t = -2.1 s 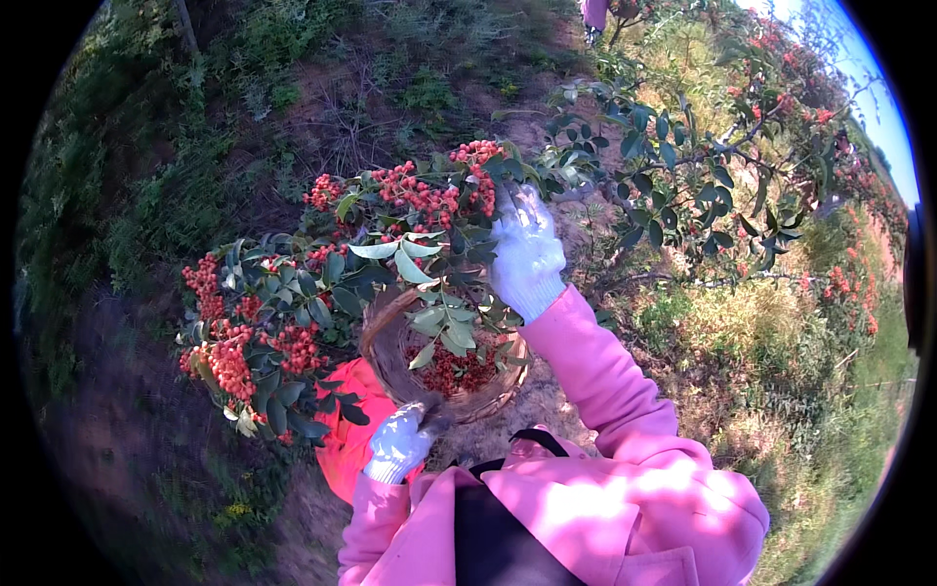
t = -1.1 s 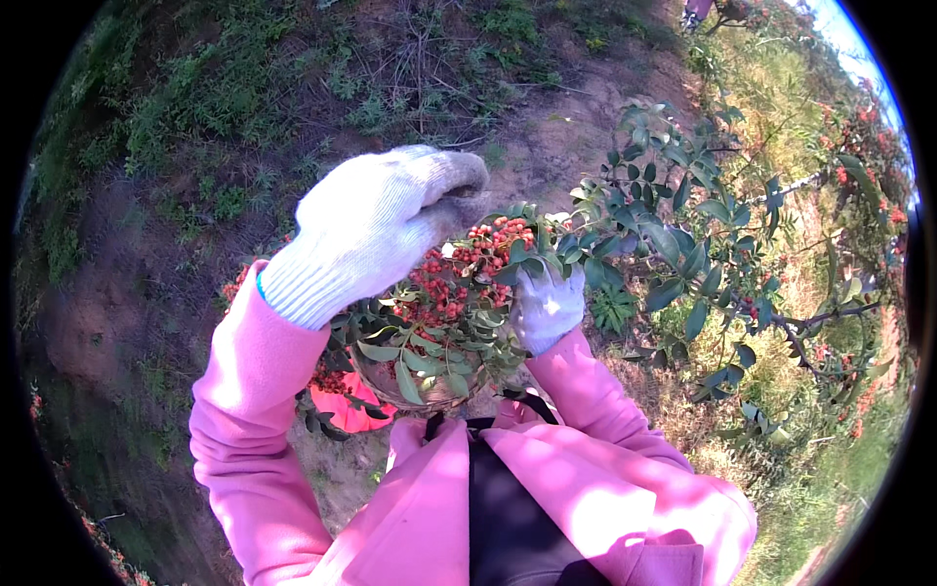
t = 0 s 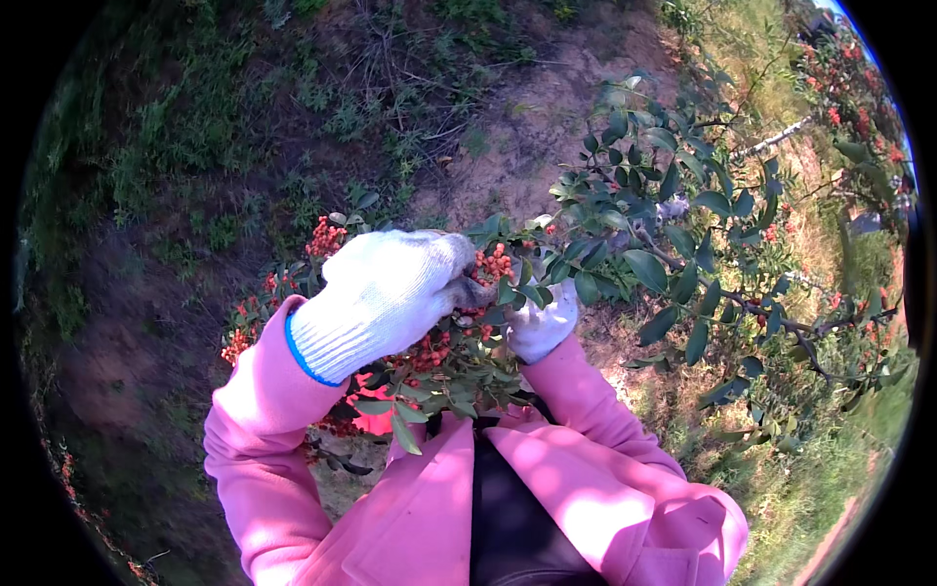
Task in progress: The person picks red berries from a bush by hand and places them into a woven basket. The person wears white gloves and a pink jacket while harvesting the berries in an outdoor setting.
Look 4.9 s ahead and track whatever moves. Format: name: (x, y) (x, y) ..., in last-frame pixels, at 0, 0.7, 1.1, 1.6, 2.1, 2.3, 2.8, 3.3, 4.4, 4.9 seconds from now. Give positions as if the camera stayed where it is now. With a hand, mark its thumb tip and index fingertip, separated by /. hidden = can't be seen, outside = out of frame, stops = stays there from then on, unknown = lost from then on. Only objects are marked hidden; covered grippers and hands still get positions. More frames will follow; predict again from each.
leafy branch with red berries: (461, 322) (452, 301) (445, 291) (443, 302) (441, 280) (458, 283) (461, 271) (402, 237) (463, 278) (439, 258)
red berry cluster: (492, 265) (510, 270) (495, 280) (488, 257) (426, 227) (448, 245) hidden hidden hidden hidden
left hand: (470, 294)/(457, 266) (528, 257)/(534, 251) (518, 282)/(504, 255) (469, 292)/(450, 257) (452, 258)/(415, 234) (446, 273)/(423, 250) (469, 304)/(433, 286) (448, 422)/(427, 404) (496, 265)/(465, 220) (442, 234)/(427, 214)
right hand: (504, 290)/(497, 260) (509, 271)/(510, 247) (504, 279)/(509, 254) (513, 268)/(512, 238) (505, 255)/(495, 226) (506, 264)/(499, 233) (501, 260)/(496, 237) (514, 219)/(507, 186) (515, 251)/(507, 218) (514, 238)/(503, 209)

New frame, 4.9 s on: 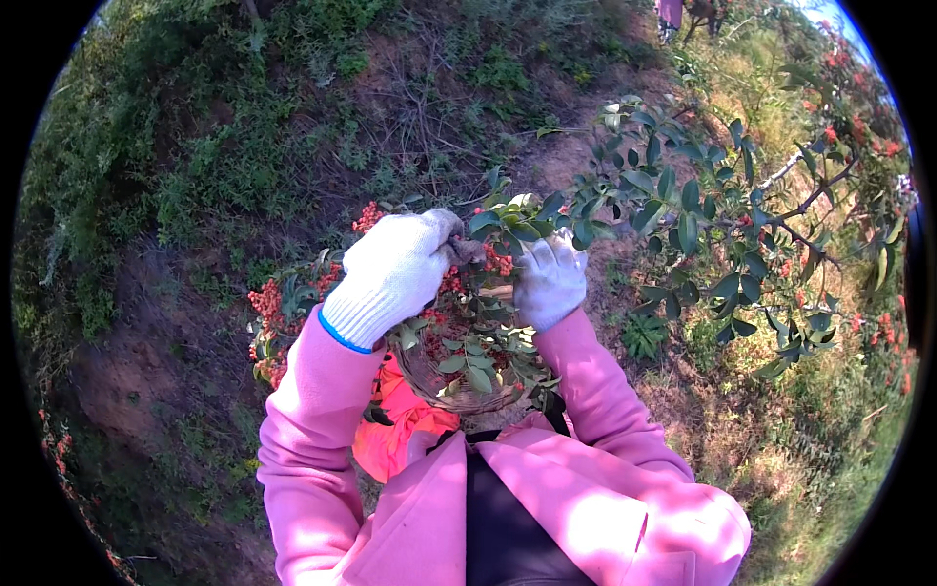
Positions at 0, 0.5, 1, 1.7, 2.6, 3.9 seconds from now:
leafy branch with red berries: (457, 286) (442, 276) (442, 287) (475, 266) (431, 252) (418, 261)
left hand: (456, 249)/(444, 235) (486, 190)/(488, 199) (502, 210)/(493, 217) (422, 212)/(442, 215) (524, 247)/(540, 259) (474, 239)/(484, 255)
right hand: (523, 269)/(512, 243) (523, 269)/(508, 236) (523, 268)/(513, 238) (510, 264)/(512, 230) (513, 235)/(525, 227) (505, 260)/(508, 238)

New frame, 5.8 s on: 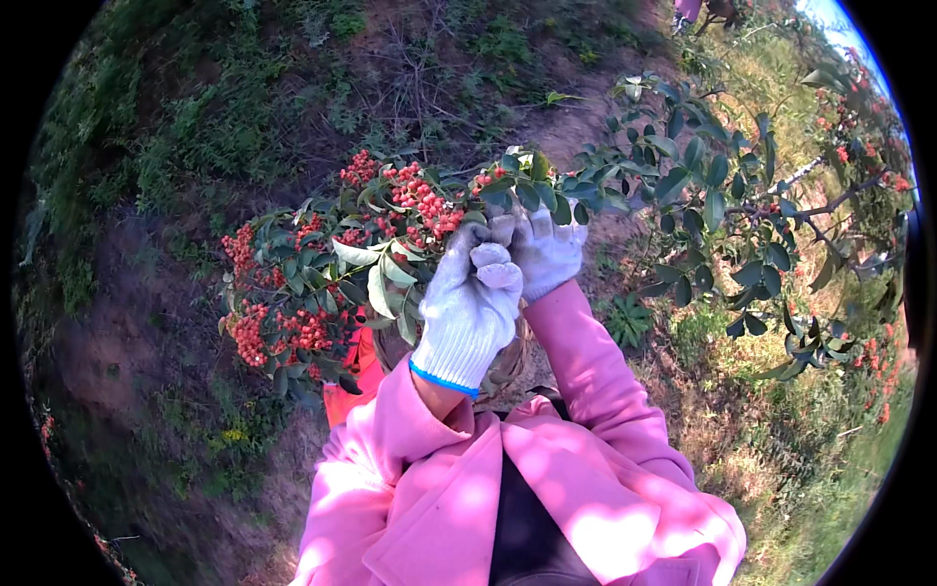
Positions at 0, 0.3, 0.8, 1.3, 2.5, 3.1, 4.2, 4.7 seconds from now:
leafy branch with red berries: (395, 231) (395, 228) (396, 232) (392, 231) (409, 231) (400, 235) (451, 269) (436, 265)
left hand: (450, 228)/(483, 218) (449, 221)/(478, 224) (469, 235)/(495, 223) (445, 226)/(468, 237) (541, 378)/(561, 374) (432, 338)/(431, 329) (476, 214)/(487, 184) (471, 157)/(474, 156)
right hand: (502, 230)/(507, 197) (510, 227)/(505, 192) (506, 234)/(507, 198) (495, 236)/(499, 198) (515, 229)/(506, 197) (515, 234)/(512, 195) (508, 245)/(506, 214) (509, 250)/(508, 207)

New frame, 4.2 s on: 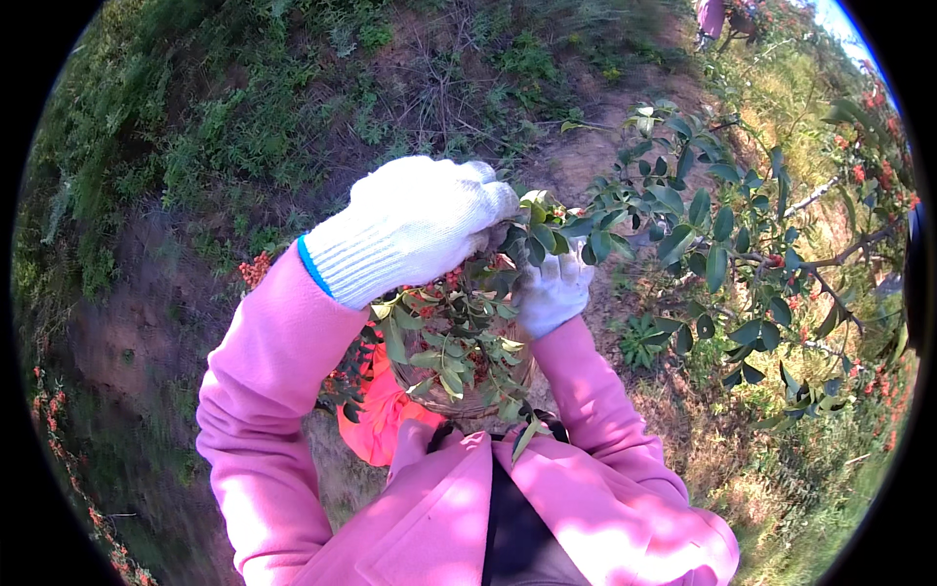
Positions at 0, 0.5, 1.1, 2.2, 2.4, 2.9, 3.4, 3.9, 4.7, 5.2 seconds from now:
leafy branch with red berries: (461, 290) (447, 286) (424, 288) (449, 302) (439, 294) (447, 296) (439, 288) (463, 295) (397, 280) (393, 277)
red berry cluster: (414, 223) (414, 223) (414, 223) (439, 239) (422, 239) (434, 233) (407, 239) (354, 288) hidden hidden
left hand: (480, 244)/(492, 214) (475, 190)/(480, 187) (415, 223)/(419, 216) (460, 251)/(421, 264) (436, 249)/(424, 259) (464, 248)/(421, 241) (427, 259)/(412, 245) (375, 306)/(395, 298) (438, 379)/(424, 353) (423, 320)/(425, 299)
right hand: (518, 268)/(516, 239) (519, 273)/(518, 233) (526, 278)/(527, 252) (525, 287)/(528, 258) (527, 285)/(528, 257) (521, 291)/(526, 248) (527, 287)/(534, 257) (532, 282)/(534, 254) (521, 269)/(539, 235) (525, 264)/(532, 231)

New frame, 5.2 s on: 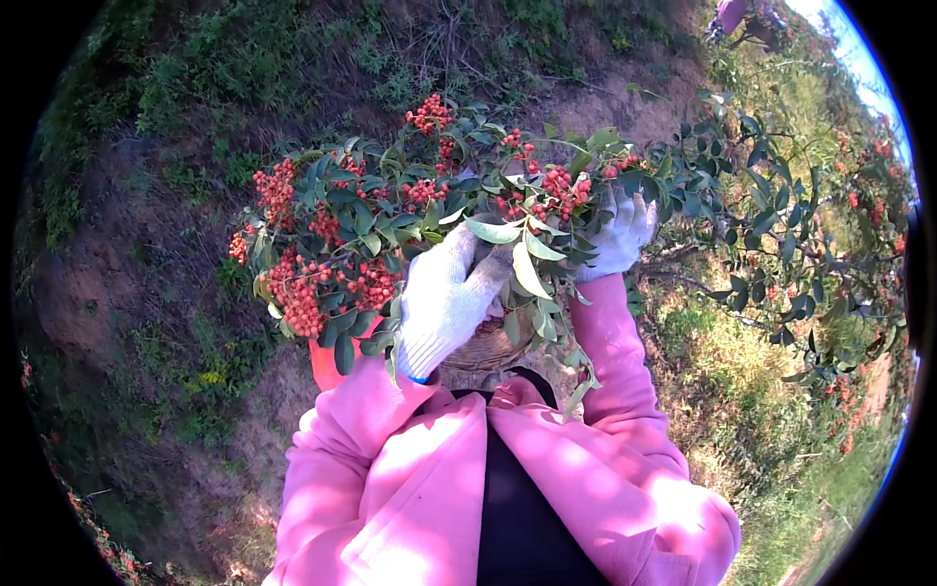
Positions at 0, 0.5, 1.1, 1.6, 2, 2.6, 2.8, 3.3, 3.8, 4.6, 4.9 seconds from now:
red berry cluster: hidden hidden hidden hidden hidden (546, 226) (546, 226) (546, 226) (535, 227) (512, 263) hidden
left hand: (504, 253)/(500, 229) (523, 266)/(533, 266) (466, 218)/(482, 202) (528, 224)/(522, 218) (546, 265)/(544, 226) (514, 260)/(519, 258) (501, 297)/(509, 303) (496, 209)/(571, 245) (504, 216)/(543, 243) (485, 262)/(518, 288) (498, 288)/(492, 268)

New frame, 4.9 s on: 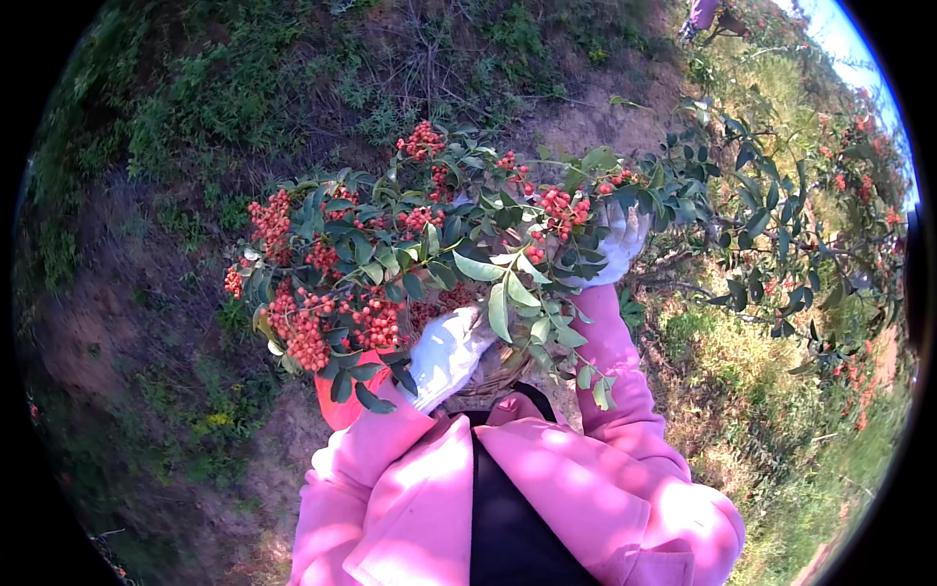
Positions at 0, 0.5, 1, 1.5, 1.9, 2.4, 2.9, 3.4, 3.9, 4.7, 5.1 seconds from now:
leafy branch with red berries: (427, 234) (427, 252) (416, 235) (472, 258) (457, 263) (455, 258) (461, 249) (434, 246) (461, 290) (471, 291) (469, 285)
red berry cluster: (562, 211) (562, 211) (562, 211) (562, 211) (555, 257) (546, 257) (551, 273) hidden hidden hidden hidden
left hand: (495, 325)/(488, 305) (496, 398)/(502, 365) (542, 290)/(516, 256) (503, 280)/(485, 250) (565, 266)/(553, 222) (574, 271)/(528, 235) (560, 307)/(543, 274) (459, 368)/(458, 334) (495, 268)/(503, 240) (499, 246)/(505, 229) (523, 266)/(513, 268)
right hand: (560, 223)/(591, 193) (553, 233)/(585, 209) (554, 243)/(580, 215) (553, 256)/(573, 225) (549, 254)/(570, 221) (545, 253)/(568, 220) (552, 244)/(571, 214) (556, 233)/(582, 211) (560, 265)/(580, 238) (560, 261)/(592, 239) (556, 260)/(590, 237)

